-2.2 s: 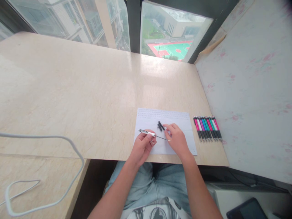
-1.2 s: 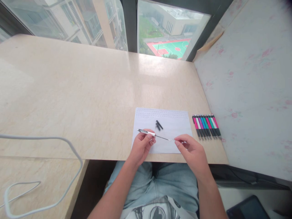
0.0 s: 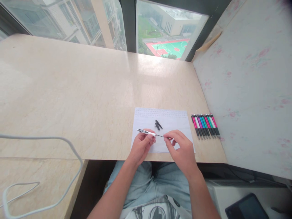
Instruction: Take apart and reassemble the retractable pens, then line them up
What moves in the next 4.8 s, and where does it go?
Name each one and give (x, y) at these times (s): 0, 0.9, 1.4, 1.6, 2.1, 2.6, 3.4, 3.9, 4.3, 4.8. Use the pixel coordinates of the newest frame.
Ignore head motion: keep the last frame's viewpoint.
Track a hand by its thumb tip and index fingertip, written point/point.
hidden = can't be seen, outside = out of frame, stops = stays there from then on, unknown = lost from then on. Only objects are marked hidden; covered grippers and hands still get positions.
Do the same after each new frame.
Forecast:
thin black pen tube: (159, 125) (160, 124) (180, 140) (178, 141) (176, 138) (168, 129) stops
small pen spring: (164, 137) hidden hidden hidden (175, 143) hidden hidden hidden hidden (171, 141)
right hand: (168, 138)/(164, 139) (164, 128)/(163, 127) (187, 145)/(185, 142) (186, 145)/(183, 143) (182, 142)/(180, 139) (172, 133)/(170, 130) (171, 138)/(169, 138) (175, 136)/(174, 133) (175, 140)/(171, 134) (175, 142)/(174, 141)

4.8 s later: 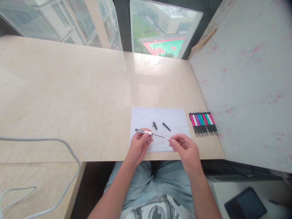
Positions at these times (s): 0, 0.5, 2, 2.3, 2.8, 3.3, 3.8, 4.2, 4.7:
thin black pen tube: (167, 127) (167, 127) (160, 138) stops
small pen spring: (169, 139) (162, 138) hidden hidden hidden hidden hidden hidden hidden
left hand: (149, 133)/(150, 132) (150, 134)/(151, 133) (152, 135)/(152, 134) stops
right hand: (172, 140)/(172, 139) (164, 141)/(163, 139) (167, 141)/(164, 139) (166, 141)/(164, 139) (166, 141)/(165, 136) (167, 142)/(165, 140) (165, 141)/(164, 144) stops

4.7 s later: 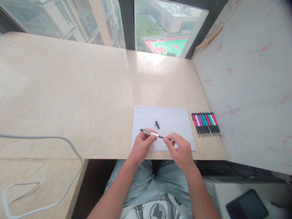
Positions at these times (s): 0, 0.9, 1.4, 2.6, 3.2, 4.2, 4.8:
black pen grip sleeve: (157, 125) (157, 125) (157, 125) (178, 140) (164, 137) (162, 136) (164, 136)
silver pen tip cone: (156, 125) (156, 125) (156, 125) (156, 125) (156, 125) (169, 136) (171, 138)
right hand: (166, 140)/(166, 143) (168, 137)/(170, 149) (172, 131)/(171, 136) (182, 143)/(181, 140) (167, 141)/(166, 138) (169, 137)/(169, 135) (172, 140)/(171, 138)

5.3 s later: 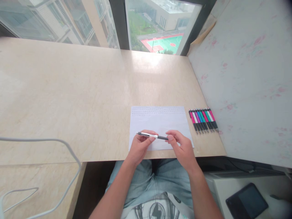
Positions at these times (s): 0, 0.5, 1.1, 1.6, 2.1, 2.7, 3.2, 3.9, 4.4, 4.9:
white retractable pen: (155, 136) (154, 136) (153, 136) (152, 135) (157, 137) (173, 134) (173, 135) (174, 134) (178, 131) (178, 132)
black pen grip sleeve: (162, 138) (161, 138) (160, 138) (158, 140) (153, 149) (168, 143) (168, 143) (168, 142) (171, 138) (171, 138)
silver pen tip cone: (168, 139) hidden hidden hidden hidden (164, 148) (164, 148) (164, 147) (167, 142) (167, 142)
left hand: (154, 138)/(154, 134) (154, 137)/(154, 134) (153, 137)/(154, 134) (153, 135)/(152, 131) (157, 140)/(157, 136) (150, 133)/(152, 131) stops
right hand: (170, 137)/(166, 137) (169, 139)/(167, 144) (168, 140)/(167, 144) (163, 143)/(162, 151) (155, 147)/(156, 131) (170, 139)/(182, 122) (171, 140)/(184, 121) (171, 139)/(183, 122) (175, 136)/(190, 122) (176, 135)/(190, 122)

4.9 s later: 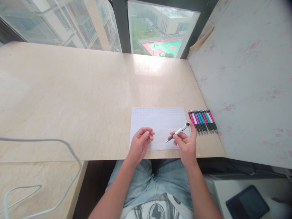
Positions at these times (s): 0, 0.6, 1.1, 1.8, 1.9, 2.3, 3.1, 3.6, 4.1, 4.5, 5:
white retractable pen: (177, 132) (178, 130) (170, 119) (163, 116) (162, 116) (162, 116) (166, 116) (170, 122) (179, 129) stops
black pen grip sleeve: (171, 137) (171, 136) (160, 120) hidden hidden hidden (157, 114) (167, 131) (177, 139) (179, 138) (181, 136)
silver pen tip cone: (167, 142) (167, 140) (156, 121) hidden hidden hidden (155, 114) (167, 136) (175, 143) hidden hidden
right hand: (175, 135)/(189, 123) (176, 133)/(191, 122) (161, 114)/(166, 120) (155, 112)/(155, 118) (155, 112)/(155, 118) (155, 112)/(155, 119) (159, 110)/(158, 116) (165, 120)/(174, 111) (174, 126)/(182, 115) (177, 130)/(179, 124) (177, 133)/(178, 130)

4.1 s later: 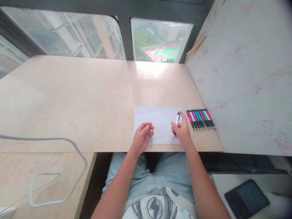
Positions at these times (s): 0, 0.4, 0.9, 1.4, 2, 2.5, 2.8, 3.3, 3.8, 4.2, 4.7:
white retractable pen: (177, 124) (175, 125) (176, 124) (175, 122) (171, 123) (173, 122) (189, 118) stops
black pen grip sleeve: (175, 133) (177, 132) (179, 131) hidden hidden (177, 128) (182, 126) (191, 123) stops
bunch of colored pens: (195, 120) (195, 120) (195, 120) (195, 120) (195, 120) (195, 120) (195, 120) (195, 120) (195, 120) (195, 120) (194, 114)
left hand: (150, 127)/(151, 125) (150, 127)/(151, 124) (150, 126)/(151, 124) (150, 127)/(151, 125) (147, 132)/(152, 132) (148, 132)/(151, 131) (148, 131)/(151, 131) (148, 131)/(151, 131) (151, 137)/(155, 136) stops
right hand: (173, 122)/(180, 113) (176, 127)/(178, 121) (176, 129)/(177, 127) (178, 126)/(177, 125) (174, 127)/(174, 127) (176, 128)/(176, 129) (190, 121)/(190, 123) (178, 127)/(176, 129) (177, 129)/(175, 130) (177, 128)/(175, 130) (187, 120)/(192, 113)

